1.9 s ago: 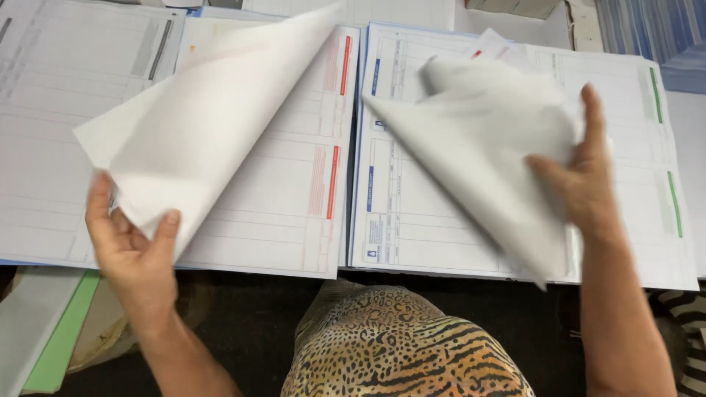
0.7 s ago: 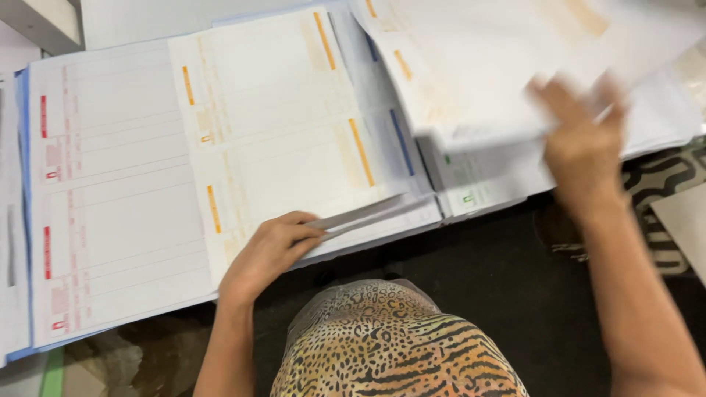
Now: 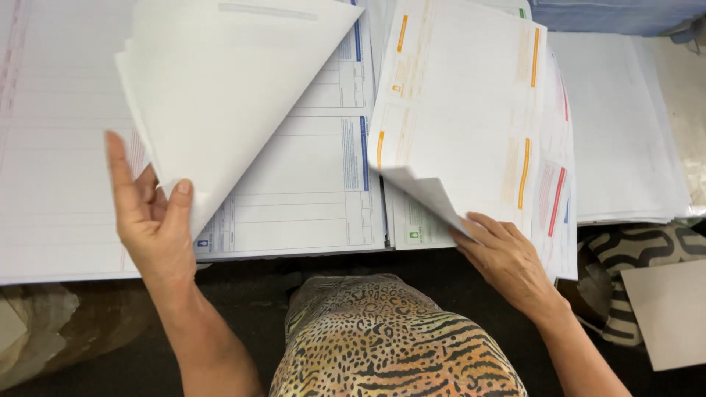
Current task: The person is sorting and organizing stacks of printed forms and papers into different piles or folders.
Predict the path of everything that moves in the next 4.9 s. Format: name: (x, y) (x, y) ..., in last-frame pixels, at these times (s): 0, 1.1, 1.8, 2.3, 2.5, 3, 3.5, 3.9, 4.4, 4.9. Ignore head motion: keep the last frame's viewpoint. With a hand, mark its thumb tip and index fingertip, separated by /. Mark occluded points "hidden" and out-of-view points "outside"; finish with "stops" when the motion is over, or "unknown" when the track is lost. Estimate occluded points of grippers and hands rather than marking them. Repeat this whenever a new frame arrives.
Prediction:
set of printed forms with orange top sheet: (469, 116) (455, 103) (466, 43) (564, 30) (554, 79) (557, 45) (595, 158) (619, 181) (614, 149) (622, 153)
set of printed forms with orange top sheet: (226, 94) (367, 209) hidden hidden hidden hidden hidden hidden hidden hidden
left hand: (186, 178)/(134, 138) (426, 244)/(420, 244) (469, 131)/(476, 102) outside (400, 1)/outside (390, 6)/outside (341, 138)/(350, 116) (379, 219)/(379, 200) (380, 211)/(385, 197) (389, 204)/(394, 191)
right hand: (463, 254)/(458, 232) (456, 213)/(436, 197) (515, 127)/(509, 102) outside outside (680, 130)/(695, 121) (655, 214)/(688, 205) (640, 246)/(658, 238) (630, 218)/(651, 211) (603, 170)/(626, 165)

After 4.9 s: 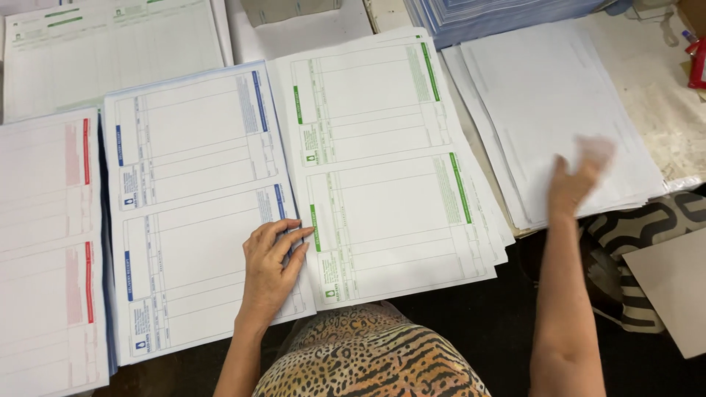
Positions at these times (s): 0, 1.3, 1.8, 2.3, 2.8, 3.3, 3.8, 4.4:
left hand: (306, 247)/(310, 233) (312, 251)/(316, 238) (276, 261)/(280, 239) (222, 341)/(231, 318) (94, 393)/(96, 372) outside outside outside
right hand: (551, 153)/(572, 145) (471, 144)/(477, 157) (491, 146)/(499, 146) (252, 304)/(270, 313) (151, 365)/(140, 360) (25, 339)/(44, 335) outside outside

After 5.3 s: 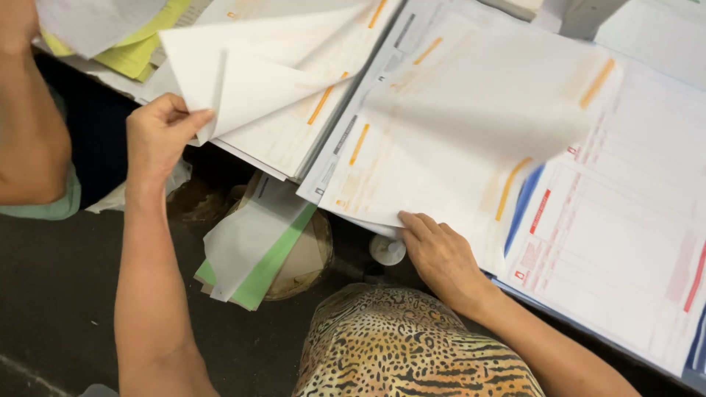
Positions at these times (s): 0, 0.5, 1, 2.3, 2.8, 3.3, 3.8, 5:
set of printed forms with orange top sheet: (469, 138) (494, 132) (627, 183) outside outside outside outside outside
set of printed forms with orange top sheet: (270, 66) (291, 60) (410, 112) (621, 201) (586, 188) (652, 201) outside outside
left hand: (214, 119)/(205, 115) (272, 120)/(283, 103) (372, 222)/(384, 211) (573, 302)/(596, 301) (545, 302)/(543, 292) (580, 255)/(589, 205) outside outside
right hand: (409, 250)/(406, 227) (550, 162)/(575, 114) (566, 295)/(565, 293) outside outside outside outside outside

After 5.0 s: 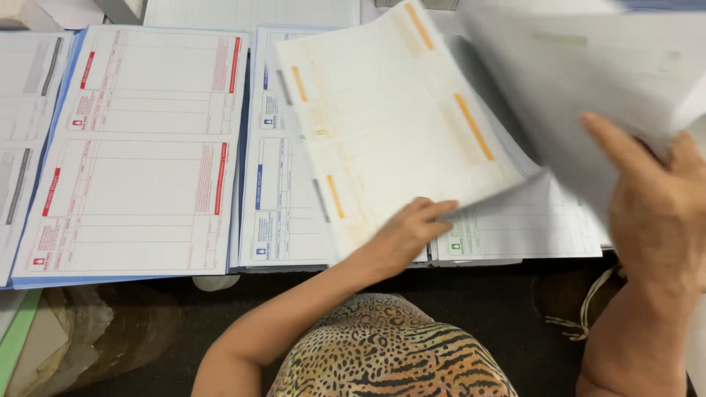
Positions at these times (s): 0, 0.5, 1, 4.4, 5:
set of printed forms with orange top sheet: (596, 88) (459, 131) (466, 121) (378, 141) (393, 160)
set of printed forms with orange top sheet: (403, 132) (394, 213) (378, 183) hidden hidden
left hand: (427, 232)/(443, 226) (457, 236)/(446, 240) (454, 220)/(441, 219) (3, 277)/outside (89, 279)/(96, 263)
right hand: (618, 142)/(595, 117) (500, 204)/(474, 196) (489, 203)/(483, 187) (403, 192)/(411, 187) (398, 206)/(401, 184)

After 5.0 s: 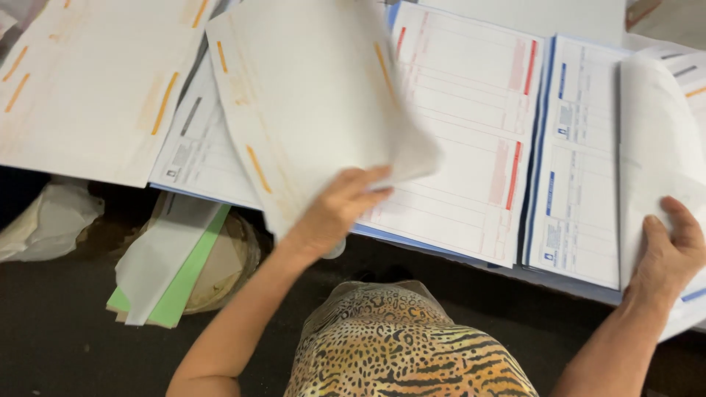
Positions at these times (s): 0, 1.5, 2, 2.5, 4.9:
set of printed forms with orange top sheet: (667, 176) outside outside outside hidden
set of printed forms with orange top sheet: (314, 116) (413, 144) (508, 165) (558, 168) hidden
left hand: (364, 199)/(384, 186) (417, 236)/(414, 232) (575, 255)/(601, 242) (590, 274)/(582, 268) outside
right hand: (651, 223)/(666, 203) outside outside outside unknown

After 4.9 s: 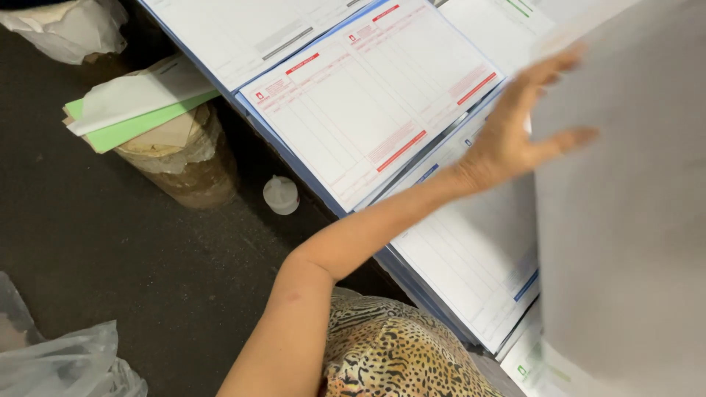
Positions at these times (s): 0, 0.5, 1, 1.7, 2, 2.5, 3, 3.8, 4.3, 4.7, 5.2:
set of printed forms with orange top sheet: hidden (547, 248) (566, 220) (604, 163) (660, 174) (635, 169) (681, 358) (651, 384) outside hidden hidden
left hand: (589, 141)/(570, 64) (495, 115)/(495, 122) unknown

